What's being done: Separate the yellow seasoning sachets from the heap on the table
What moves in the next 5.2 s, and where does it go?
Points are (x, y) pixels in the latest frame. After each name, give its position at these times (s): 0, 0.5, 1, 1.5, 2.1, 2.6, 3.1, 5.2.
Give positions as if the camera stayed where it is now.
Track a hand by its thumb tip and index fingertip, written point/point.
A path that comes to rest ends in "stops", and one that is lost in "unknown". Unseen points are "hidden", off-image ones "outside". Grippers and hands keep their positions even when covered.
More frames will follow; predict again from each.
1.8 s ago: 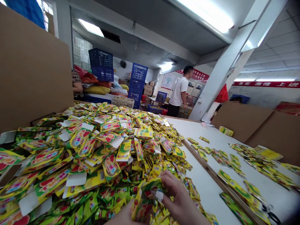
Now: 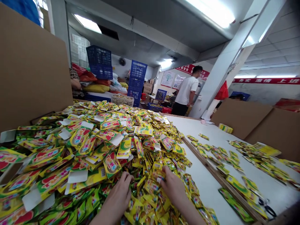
bunch of green and yellow sachets: hidden hidden (146, 191) (139, 191) (146, 189) (144, 188) (147, 188) hidden
left hand: (130, 193)/(137, 184) (132, 187)/(136, 179) (142, 183)/(144, 179) (141, 181)/(139, 180) (142, 183)/(145, 180) (137, 176)/(145, 183) (138, 179)/(145, 196) (160, 167)/(163, 168)
right hand: (163, 178)/(162, 174) (171, 172)/(170, 174) (153, 183)/(153, 185) (146, 191)/(148, 192) (155, 190)/(153, 190) unknown

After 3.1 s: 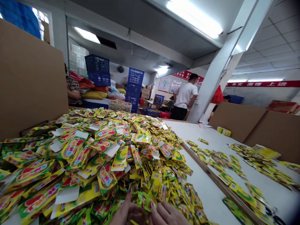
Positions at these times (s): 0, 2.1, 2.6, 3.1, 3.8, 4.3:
yellow printed carton: hidden (159, 157) (149, 176) (134, 205) outside outside
left hand: (135, 193)/(143, 213) (159, 177)/(161, 179) unknown

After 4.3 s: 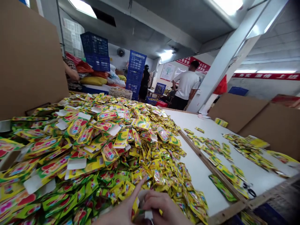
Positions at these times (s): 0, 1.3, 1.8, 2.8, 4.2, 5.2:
bunch of green and yellow sachets: hidden (161, 164) (139, 177) (134, 192) hidden hidden
left hand: outside/(148, 178) (139, 177)/(141, 173) (141, 180)/(140, 180) (133, 171)/(139, 181) unknown
right hand: (151, 210)/(141, 216) (166, 157)/(165, 152) (150, 188)/(142, 174) (146, 181)/(143, 185) unknown

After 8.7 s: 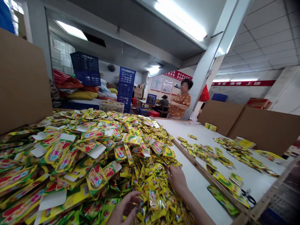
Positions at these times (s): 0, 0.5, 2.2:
bunch of green and yellow sachets: hidden (133, 190) (113, 209)
left hand: (137, 205)/(140, 194) (133, 192)/(133, 199) (117, 180)/(114, 184)
right hand: (168, 173)/(167, 171) (137, 184)/(139, 190) (114, 221)/(116, 209)

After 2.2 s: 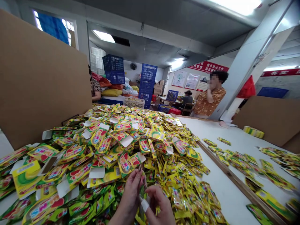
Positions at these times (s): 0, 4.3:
bunch of green and yellow sachets: (142, 194) outside
left hand: (144, 170)/(141, 172) outside
right hand: (142, 204)/(143, 195) outside

